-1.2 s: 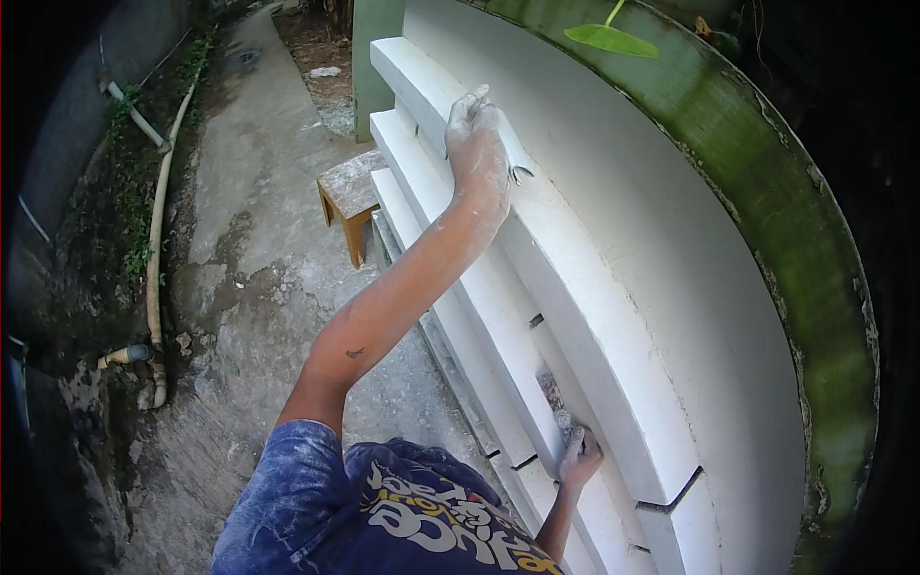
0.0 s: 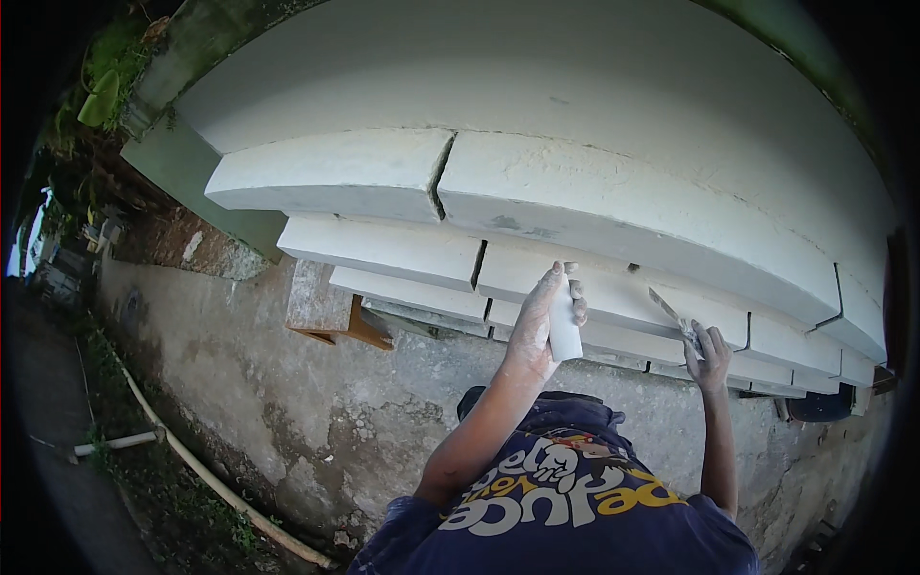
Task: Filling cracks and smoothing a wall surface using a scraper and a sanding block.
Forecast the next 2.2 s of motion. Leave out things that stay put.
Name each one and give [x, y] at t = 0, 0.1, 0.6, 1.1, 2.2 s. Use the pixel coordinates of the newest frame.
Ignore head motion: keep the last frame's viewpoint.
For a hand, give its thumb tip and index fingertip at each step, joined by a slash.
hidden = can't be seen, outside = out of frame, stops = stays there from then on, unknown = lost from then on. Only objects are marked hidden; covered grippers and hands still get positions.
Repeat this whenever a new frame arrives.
metal putty scraper: [678, 321] [669, 342] [536, 322] [484, 312] [603, 327]
white sanding block: [565, 325] [563, 329] [505, 333] [460, 315] hidden
left hand: [545, 265]/[566, 265] [566, 273]/[578, 275] [531, 314]/[542, 318] [491, 310]/[495, 318] [592, 335]/[606, 355]
right hand: [688, 343]/[694, 320] [669, 361]/[679, 339] [560, 364]/[587, 324] unknown

